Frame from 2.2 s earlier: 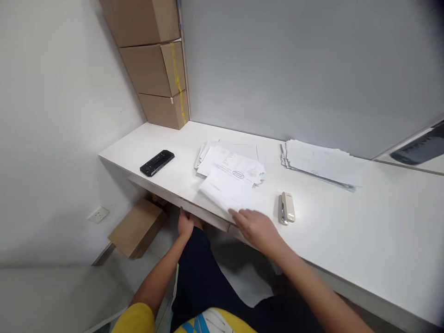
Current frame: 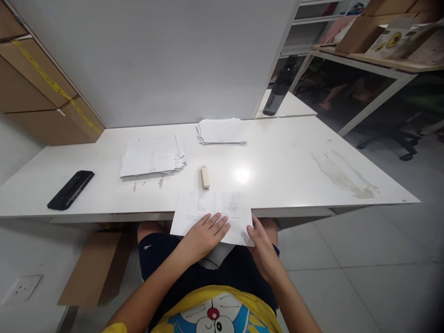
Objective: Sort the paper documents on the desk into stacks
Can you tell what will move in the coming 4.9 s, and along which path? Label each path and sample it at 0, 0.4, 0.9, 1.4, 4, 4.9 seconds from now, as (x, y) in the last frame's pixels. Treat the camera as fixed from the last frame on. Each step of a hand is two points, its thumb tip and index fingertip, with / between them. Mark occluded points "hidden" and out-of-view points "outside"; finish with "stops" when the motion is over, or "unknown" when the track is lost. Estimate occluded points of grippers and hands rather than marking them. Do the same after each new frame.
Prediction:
white sheets with oval stamp: (212, 216) (210, 212) (210, 215) (214, 209) (222, 134) (222, 134)
white stamped form sheets: (153, 155) (153, 155) (153, 155) (153, 155) (153, 155) (186, 144)
left hand: (216, 233)/(228, 226) (220, 245)/(235, 240) (181, 225)/(183, 220) (187, 215)/(186, 225) (188, 220)/(195, 226) (150, 167)/(147, 155)
right hand: (247, 222)/(242, 209) (235, 222)/(232, 214) (235, 223)/(231, 216) (239, 214)/(242, 202) (178, 158)/(178, 147) (213, 141)/(211, 143)

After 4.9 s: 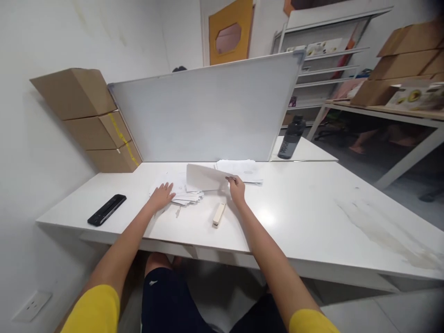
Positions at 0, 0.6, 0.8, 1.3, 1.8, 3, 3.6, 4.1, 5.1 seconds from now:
cream stapler: (219, 215) (219, 215) (219, 215) (219, 215) (219, 215) (223, 212) (210, 211) (205, 216) (206, 217)
white stamped form sheets: (207, 178) (206, 194) (209, 203) (204, 204) (190, 207) (214, 271) (231, 271) (226, 270) (236, 243)
left hand: (175, 194)/(173, 184) (175, 209)/(177, 199) (188, 216)/(189, 213) (192, 214)/(188, 204) (170, 213)/(170, 208) (198, 259)/(201, 254) (219, 258)/(220, 253) (215, 255)/(216, 251) (214, 246)/(214, 246)
right hand: (231, 178)/(229, 179) (227, 190)/(223, 179) (226, 194)/(220, 183) (219, 188)/(218, 178) (216, 204)/(212, 200) (228, 221)/(225, 210) (221, 224)/(213, 219) (214, 227)/(205, 223) (210, 232)/(209, 234)

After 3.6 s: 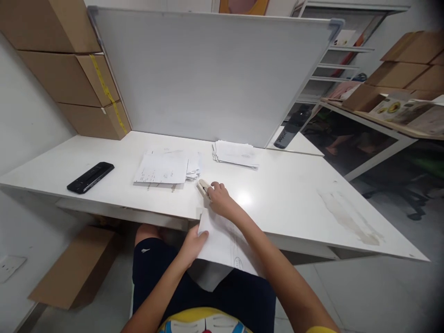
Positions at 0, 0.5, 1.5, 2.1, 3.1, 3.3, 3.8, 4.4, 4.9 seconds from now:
white stamped form sheets: (225, 242) (222, 241) (233, 218) (214, 241) (240, 155) stops
white sheets with handwritten notes: (162, 167) (162, 167) (162, 167) (162, 167) (162, 167) (165, 164) (155, 168) (150, 174) (158, 171)
left hand: (213, 231)/(213, 227) (210, 228)/(209, 225) (209, 220)/(208, 220) (205, 252)/(205, 247) (179, 185)/(180, 174) (182, 187)/(182, 173) (172, 180)/(171, 170) (171, 180)/(170, 172) (173, 182)/(176, 172)
right hand: (215, 201)/(208, 196) (210, 203)/(200, 200) (206, 208)/(204, 209) (220, 245)/(218, 221) (243, 165)/(237, 157) (240, 167)/(234, 161) (237, 163)/(230, 159) (185, 180)/(180, 170) (191, 174)/(188, 177)

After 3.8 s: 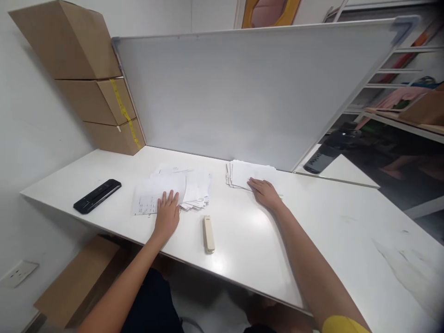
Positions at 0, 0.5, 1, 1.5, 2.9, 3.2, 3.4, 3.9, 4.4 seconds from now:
white sheets with handwritten notes: (160, 192) (154, 200) (162, 197) (169, 197) (194, 189) (194, 194) stops
left hand: (178, 205)/(179, 193) (177, 205)/(177, 195) (179, 208)/(183, 196) (176, 210)/(187, 194) (175, 207)/(162, 185) unknown
right hand: (256, 189)/(248, 183) (193, 207)/(188, 193) (200, 202)/(195, 205) (196, 197)/(198, 185) (221, 192)/(220, 190) (219, 193)/(218, 191) (223, 192)/(221, 187) (224, 191)/(224, 186) (224, 191)/(227, 189)

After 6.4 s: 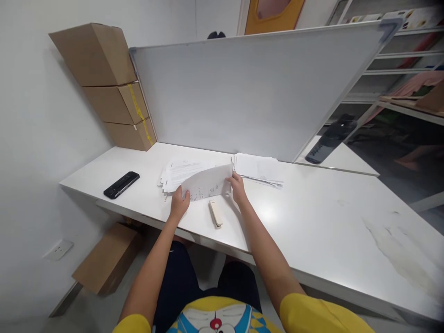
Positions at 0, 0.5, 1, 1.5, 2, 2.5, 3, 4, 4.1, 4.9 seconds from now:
cream stapler: (216, 214) (216, 214) (216, 214) (216, 214) (216, 214) (219, 214) (214, 203) (217, 210) (216, 211) (216, 216)
white sheets with handwritten notes: (206, 183) (207, 183) (208, 183) (207, 183) (235, 187) (243, 250) (247, 233) (259, 166) stops
left hand: (187, 191)/(187, 187) (188, 192)/(188, 187) (188, 192)/(188, 188) (189, 192)/(188, 187) (191, 197)/(194, 192) (221, 220)/(224, 207) (220, 226)/(228, 215) (220, 226)/(223, 217) (220, 228)/(224, 217) (223, 235)/(226, 215)
right hand: (227, 179)/(226, 178) (227, 179)/(227, 178) (228, 179)/(227, 178) (227, 179)/(226, 178) (254, 194)/(252, 188) (262, 235)/(261, 236) (266, 229)/(264, 223) (275, 170)/(284, 165) (278, 170)/(284, 166) (299, 199)/(299, 198)

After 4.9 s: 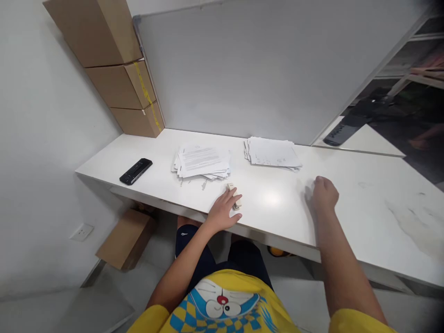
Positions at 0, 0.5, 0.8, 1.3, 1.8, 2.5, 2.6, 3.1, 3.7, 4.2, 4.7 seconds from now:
white sheet with printed paragraphs: (202, 160) (202, 160) (201, 160) (204, 162) (225, 174) (235, 163) (234, 166) (236, 163) (239, 159) (243, 162) (248, 162)
white sheet with faint print: hidden hidden hidden hidden (200, 157) (193, 151) (200, 156) (228, 173) hidden hidden hidden
left hand: (240, 215)/(243, 196) (233, 205)/(234, 186) (195, 175)/(197, 167) (195, 178)/(199, 174) (204, 182)/(213, 178) (181, 172)/(181, 171) (185, 173)/(185, 173) (212, 159)/(212, 163) (213, 162)/(204, 149) (218, 164)/(211, 173) (226, 170)/(224, 162)
right hand: (317, 179)/(316, 178) (308, 179)/(312, 176) stops

